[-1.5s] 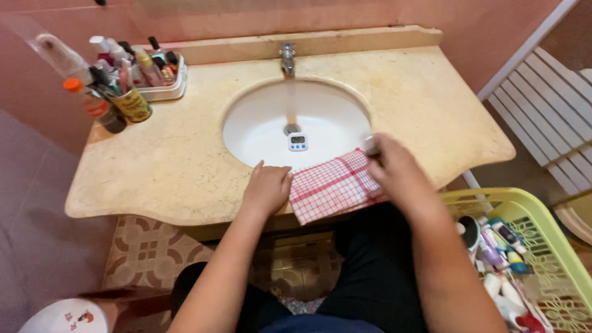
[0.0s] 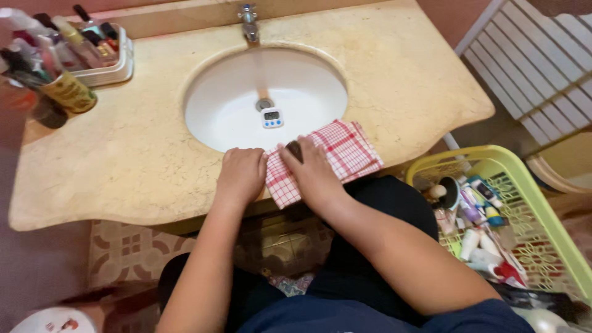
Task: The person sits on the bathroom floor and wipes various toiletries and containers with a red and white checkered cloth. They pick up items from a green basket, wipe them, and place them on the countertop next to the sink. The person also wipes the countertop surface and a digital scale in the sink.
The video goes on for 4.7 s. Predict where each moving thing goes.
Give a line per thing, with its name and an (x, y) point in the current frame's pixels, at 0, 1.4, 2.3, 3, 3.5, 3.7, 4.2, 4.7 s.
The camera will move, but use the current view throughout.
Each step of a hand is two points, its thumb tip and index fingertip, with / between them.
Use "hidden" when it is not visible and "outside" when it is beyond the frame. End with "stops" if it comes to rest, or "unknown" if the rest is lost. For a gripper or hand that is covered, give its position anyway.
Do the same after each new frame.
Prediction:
small dark brown bottle with clear cap: (295, 151) (315, 155) (308, 144) (301, 165) (282, 169) (316, 149) (303, 147) (327, 147)
left hand: (265, 155)/(263, 160) (276, 157)/(272, 160) (259, 156)/(256, 161) (290, 153)/(286, 157) (268, 161)/(265, 164) (271, 156)/(267, 161) (268, 158)/(264, 165) (273, 157)/(269, 163)
right hand: (304, 169)/(286, 145) (322, 168)/(318, 140) (312, 164)/(295, 142) (315, 193)/(291, 167) (282, 188)/(269, 168) (317, 169)/(302, 147) (288, 176)/(278, 151) (317, 163)/(311, 132)

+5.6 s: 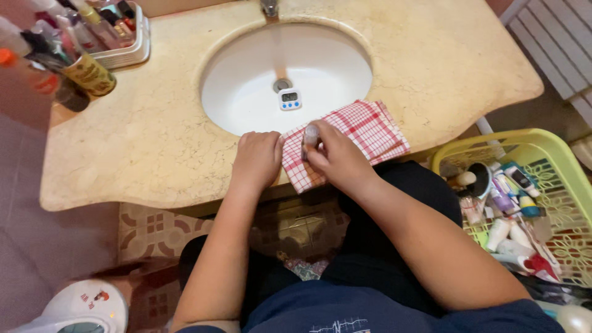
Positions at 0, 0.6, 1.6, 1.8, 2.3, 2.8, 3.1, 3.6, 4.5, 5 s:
small dark brown bottle with clear cap: (311, 142) (306, 139) (329, 132) (342, 113) (360, 108) (385, 121) (392, 120) (394, 126) (326, 136) (165, 110)
left hand: (283, 139)/(278, 145) (283, 139)/(278, 145) (282, 139)/(278, 144) (260, 140)/(257, 147) (270, 138)/(265, 146) (283, 138)/(279, 122) (322, 178)/(319, 166) (311, 175)/(307, 164) (311, 164)/(312, 136) (178, 125)/(172, 115)
right hand: (307, 149)/(310, 130) (309, 184)/(304, 167) (327, 145)/(335, 125) (335, 123)/(350, 104) (357, 126)/(364, 96) (380, 135)/(390, 121) (382, 134)/(397, 128) (391, 138)/(406, 126) (323, 149)/(338, 134) (320, 150)/(320, 141)

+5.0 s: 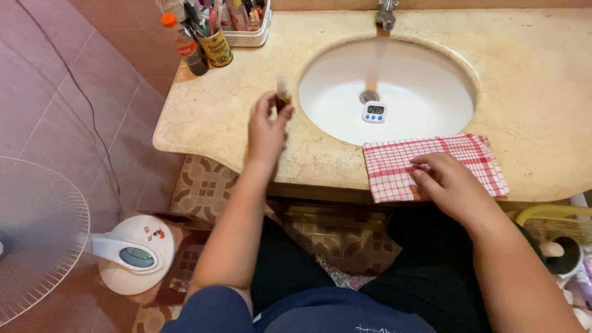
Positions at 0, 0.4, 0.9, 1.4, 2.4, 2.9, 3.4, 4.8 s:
small dark brown bottle with clear cap: (282, 96) (218, 70) (204, 64) (205, 56) hidden hidden hidden hidden
white bottle with white cap: hidden hidden hidden hidden (562, 310) (562, 310) (562, 310) (576, 306)
left hand: (289, 112)/(285, 102) (227, 79)/(214, 69) (216, 79)/(212, 78) (215, 86)/(207, 71) (405, 175)/(413, 157) (406, 175)/(414, 158) (404, 175)/(412, 158) (387, 173)/(390, 160)
right hand: (414, 173)/(414, 164) (415, 176)/(412, 169) (413, 176)/(407, 167) (408, 177)/(405, 169) (575, 316)/(587, 313) (508, 284)/(513, 278) (544, 316)/(554, 313) (545, 312)/(540, 304)

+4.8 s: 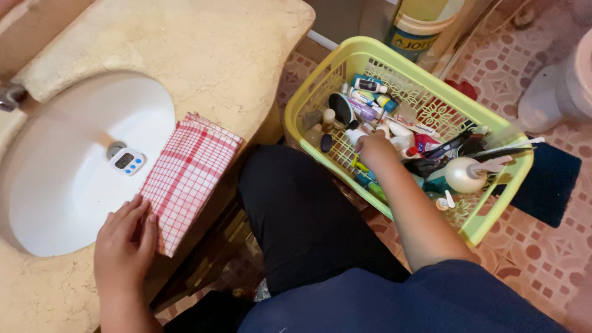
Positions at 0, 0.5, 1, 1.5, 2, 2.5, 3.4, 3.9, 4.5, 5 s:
red and white checkered cloth: (188, 181) (181, 180) (183, 185) (181, 187) (176, 187) (179, 185) (185, 184) (185, 185) (171, 190) (47, 294)
blue bottle with yellow pump: (370, 172) (370, 172) (370, 172) (370, 172) (370, 172) (370, 172) (370, 172) (370, 172) (367, 178) (216, 185)
white bottle with white cap: (357, 137) (236, 98) (363, 155) (368, 154) (368, 154) (368, 154) (368, 154) (368, 154) (368, 154) hidden
left hand: (155, 213)/(145, 200) (138, 221)/(121, 208) (142, 223)/(127, 212) (136, 227)/(127, 219) (127, 232)/(117, 234) (130, 229)/(117, 232) (135, 225)/(123, 230) (132, 226)/(121, 229) (138, 215)/(128, 215) (119, 227)/(116, 226)
right hand: (359, 151)/(354, 148) (261, 125)/(245, 86) (369, 163)/(368, 145) (351, 177)/(349, 173) (441, 180)/(445, 177) (439, 201)/(459, 190) (451, 181)/(472, 171) (443, 162)/(465, 156) (379, 178)/(383, 164) (278, 132)/(288, 86)

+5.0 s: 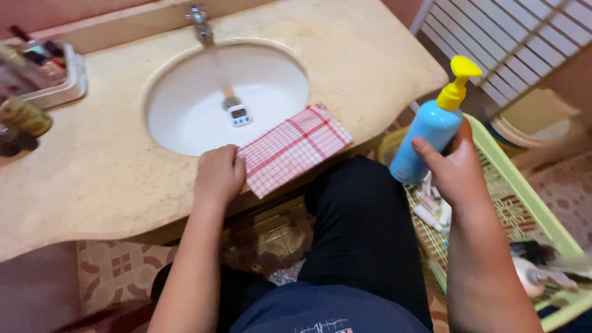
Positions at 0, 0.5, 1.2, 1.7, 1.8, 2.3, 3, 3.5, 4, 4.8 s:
red and white checkered cloth: (294, 149) (231, 147) stops
blue bottle with yellow pump: (428, 137) (248, 145) (270, 118) (275, 131) (306, 113) (233, 151) (263, 148) (268, 117) (240, 153) (288, 113)
left hand: (242, 155)/(237, 154) (237, 158)/(238, 156) (257, 181)/(237, 148) (281, 176)/(266, 141) (285, 179)/(265, 144) (256, 182)/(235, 152) (280, 179)/(254, 145) (257, 182)/(224, 146) (260, 183)/(236, 147) (259, 190)/(226, 149)
right hand: (414, 142)/(436, 113) (255, 162)/(274, 116) (269, 137)/(291, 97) (282, 149)/(293, 110) (301, 131)/(325, 88) (246, 168)/(254, 122) (281, 169)/(284, 128) (278, 139)/(281, 106) (258, 179)/(243, 135) (291, 132)/(282, 101)

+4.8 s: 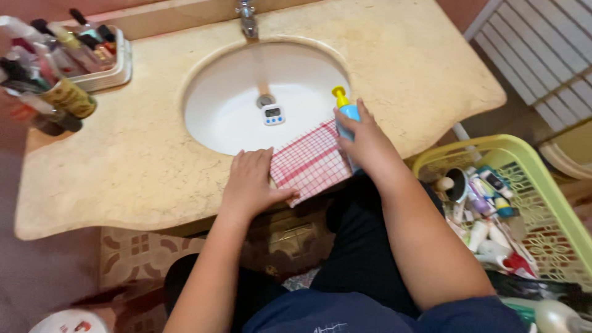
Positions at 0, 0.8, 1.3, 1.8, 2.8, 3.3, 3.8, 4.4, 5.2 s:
blue bottle with yellow pump: (348, 125) (332, 121) (350, 116) (352, 128) (327, 116) (263, 79) outside outside hidden
left hand: (295, 194)/(268, 149) (290, 196)/(262, 148) (283, 197)/(253, 150) (310, 193)/(284, 147) (322, 176)/(301, 137) (279, 115)/(270, 92) (233, 15)/outside (231, 27)/(192, 3) (283, 150)/(275, 141)
right hand: (337, 141)/(332, 109) (330, 141)/(316, 117) (339, 125)/(365, 105) (356, 152)/(372, 118) (348, 134)/(350, 109) (315, 175)/(305, 133) (325, 178)/(322, 149) (318, 181)/(319, 149) (503, 198)/(507, 185)

